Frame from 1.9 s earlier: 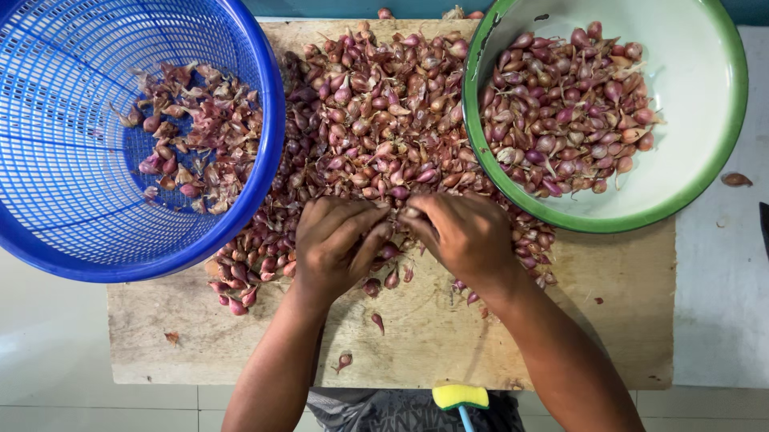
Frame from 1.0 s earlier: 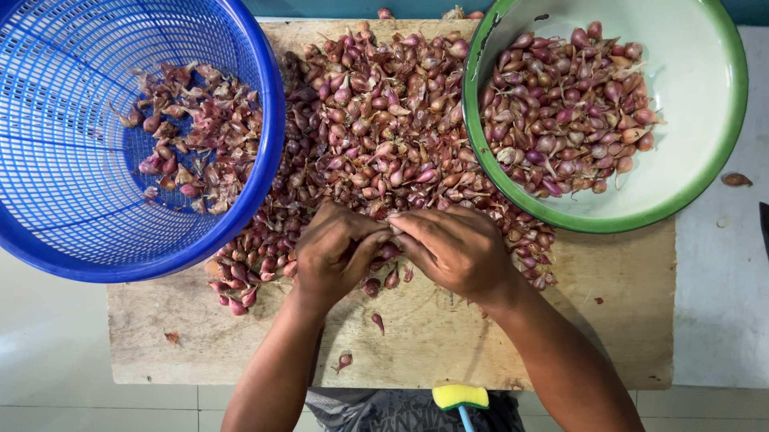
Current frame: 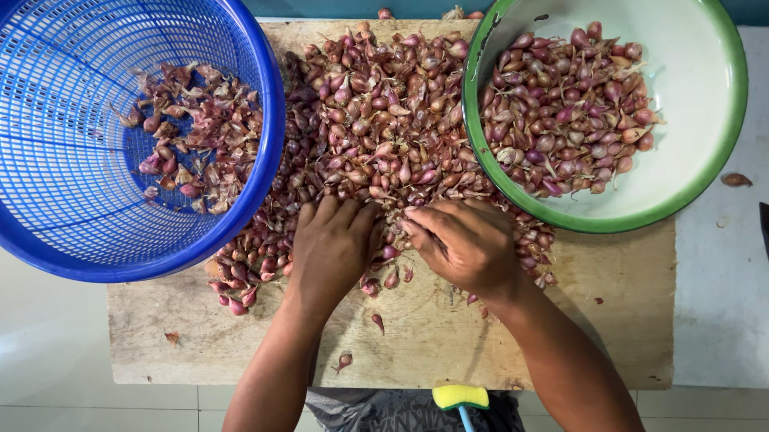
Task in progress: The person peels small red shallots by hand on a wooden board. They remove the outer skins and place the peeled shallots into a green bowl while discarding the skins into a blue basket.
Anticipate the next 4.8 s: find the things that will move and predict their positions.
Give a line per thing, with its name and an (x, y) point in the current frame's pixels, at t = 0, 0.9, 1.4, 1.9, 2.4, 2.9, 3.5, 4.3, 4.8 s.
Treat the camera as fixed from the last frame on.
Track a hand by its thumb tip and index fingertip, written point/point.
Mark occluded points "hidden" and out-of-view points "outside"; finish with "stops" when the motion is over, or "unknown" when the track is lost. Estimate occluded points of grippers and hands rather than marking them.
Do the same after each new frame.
purple-red shallot: (408, 216) (388, 225) (381, 234) (383, 232) (380, 231) (393, 224) (379, 224) hidden hidden
slender pink shallot: hidden hidden hidden hidden hidden hidden hidden (405, 176) (391, 192)
left hand: (380, 224)/(373, 206) (382, 238)/(380, 217) (384, 239)/(382, 219) (381, 235)/(381, 217) (367, 229)/(367, 222) (388, 240)/(392, 224) (378, 236)/(375, 209) (371, 206)/(368, 179) (390, 216)/(378, 187)
right hand: (406, 226)/(412, 212) (392, 244)/(394, 213) (396, 242)/(400, 227) (394, 239)/(401, 229) (386, 248)/(390, 221) (394, 246)/(398, 211) (404, 228)/(395, 219) (424, 207)/(408, 182) (396, 204)/(398, 184)

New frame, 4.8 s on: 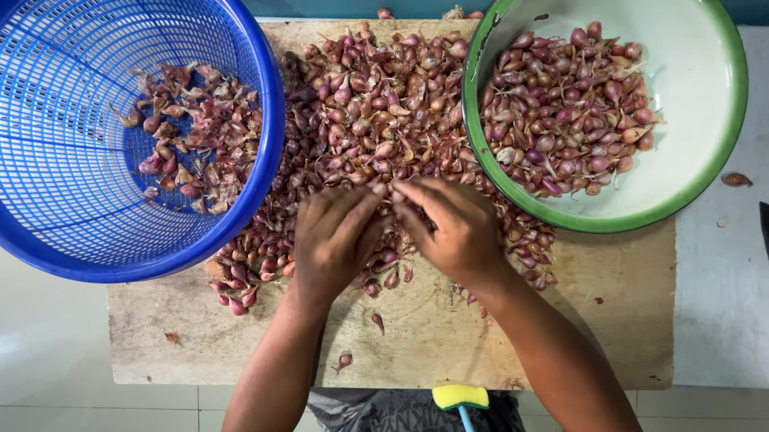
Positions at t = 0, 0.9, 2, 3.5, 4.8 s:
slender pink shallot: (392, 192) (486, 147) hidden hidden hidden
small red shallot: hidden hidden (422, 198) (479, 223) hidden
left hand: (390, 216)/(378, 187) (379, 229)/(367, 220) (360, 201)/(358, 183) (364, 211)/(359, 200) (363, 222)/(365, 206)
right hand: (396, 204)/(398, 184) (479, 203)/(460, 197) (415, 210)/(425, 189) (455, 218)/(476, 214) (406, 233)/(403, 214)

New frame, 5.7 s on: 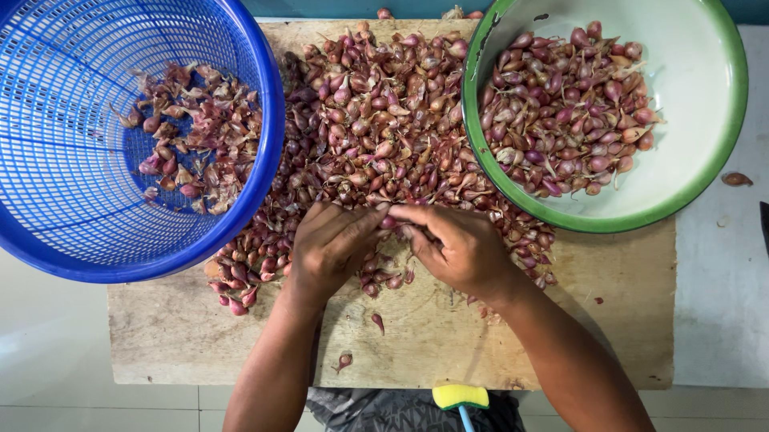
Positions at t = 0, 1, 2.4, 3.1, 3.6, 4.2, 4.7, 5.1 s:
round purple shallot: (389, 221) (522, 128) stops
left hand: (387, 232)/(385, 206) (362, 211)/(361, 201) (385, 227)/(387, 208) (387, 229)/(383, 222) (368, 201)/(362, 192) (379, 205)/(373, 192) (370, 204)/(362, 190) (359, 210)/(363, 193)
right hand: (409, 233)/(399, 210) (522, 197)/(548, 187) (405, 216)/(405, 201) (391, 231)/(397, 207) (416, 218)/(407, 200) (430, 213)/(431, 197) (407, 166)/(376, 145) (381, 193)/(385, 175)

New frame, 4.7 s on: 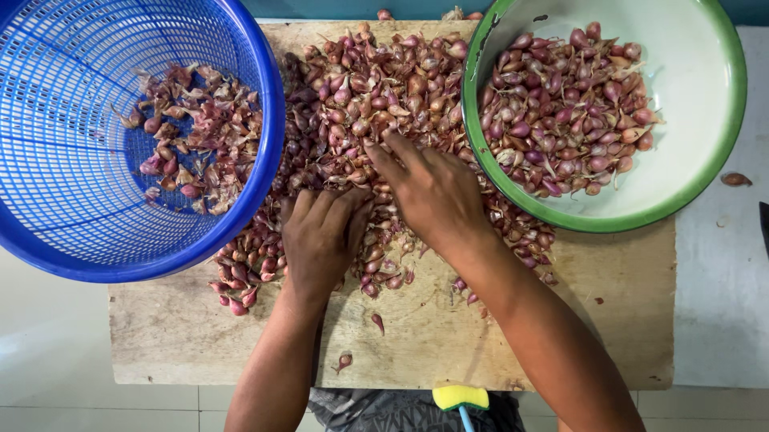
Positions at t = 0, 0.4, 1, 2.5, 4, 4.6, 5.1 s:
small pink shallot: hidden (377, 182) (377, 215) (376, 220) hidden hidden hidden
left hand: (369, 204)/(361, 190) (358, 210)/(362, 193) (389, 225)/(374, 207) (381, 225)/(374, 221) (374, 211)/(371, 195) (373, 209)/(365, 200) (401, 236)/(394, 216)
right hand: (406, 166)/(375, 145) (380, 193)/(384, 175) (378, 224)/(388, 209) (390, 222)/(383, 209) (422, 222)/(432, 207) (440, 227)/(430, 212) (414, 224)/(412, 213)

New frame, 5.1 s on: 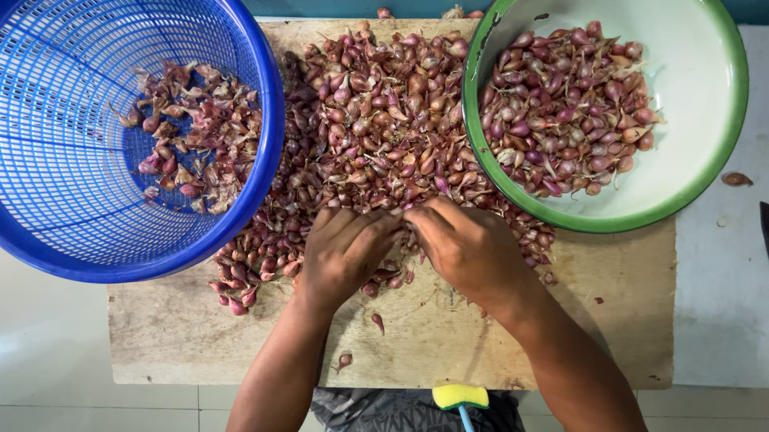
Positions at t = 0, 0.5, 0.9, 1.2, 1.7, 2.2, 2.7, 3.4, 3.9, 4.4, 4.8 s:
salmon-pink shallot: hidden hidden (404, 218) (399, 223) (402, 224) (384, 222) (378, 224) (418, 213) (616, 122) stops
left hand: (401, 237)/(394, 217) (379, 226)/(373, 219) (381, 224)/(384, 218) (390, 230)/(383, 215) (383, 238)/(379, 226) (381, 233)/(374, 207) (395, 243)/(363, 224) (378, 233)/(366, 230) (375, 219)/(370, 210) (420, 277)/(419, 249) (420, 278)/(436, 263)
right hand: (415, 225)/(412, 214) (454, 226)/(439, 202) (408, 229)/(400, 203) (392, 241)/(403, 217) (399, 234)/(403, 219) (398, 234)/(390, 216) (396, 234)/(390, 215) (439, 232)/(440, 214) (442, 231)/(456, 215) (402, 236)/(389, 183) (383, 234)/(377, 183)

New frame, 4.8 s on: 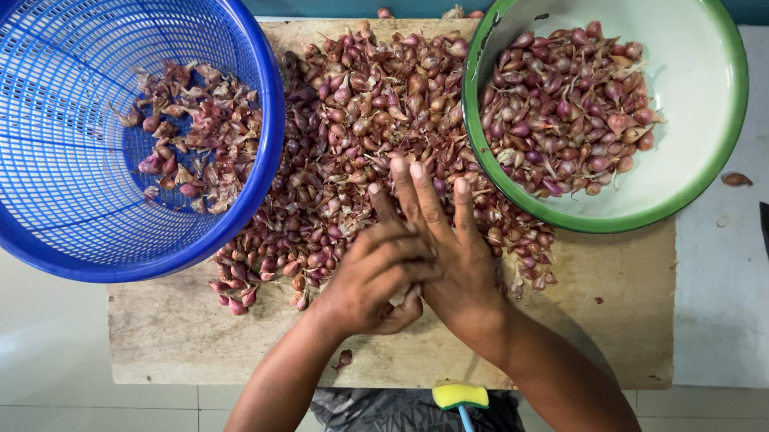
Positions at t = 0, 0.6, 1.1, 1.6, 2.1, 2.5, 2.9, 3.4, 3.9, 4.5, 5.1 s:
orange-brown shallot: hidden hidden hidden (415, 212) (376, 219) (384, 218) (376, 224) (424, 193) hidden hidden hidden
handful of shallots: hidden hidden hidden hidden hidden hidden hidden hidden hidden (485, 234) (412, 176)
left hand: (420, 280)/(437, 265) (411, 294)/(407, 286) (341, 208)/(337, 193) (367, 200)/(357, 181) (367, 227)/(369, 217) (366, 222)/(364, 226) (370, 233)/(368, 219) (352, 223)/(352, 212) (339, 207)/(338, 202) (350, 211)/(349, 200) (352, 212)/(349, 201)
right hand: (383, 236)/(378, 185) (386, 243)/(385, 184) (390, 220)/(380, 213) (412, 206)/(412, 188) (386, 231)/(380, 203) (389, 232)/(387, 204) (383, 238)/(382, 214) (437, 210)/(444, 201) (516, 120)/(539, 87) (432, 276)/(449, 194) (391, 178)/(402, 154)

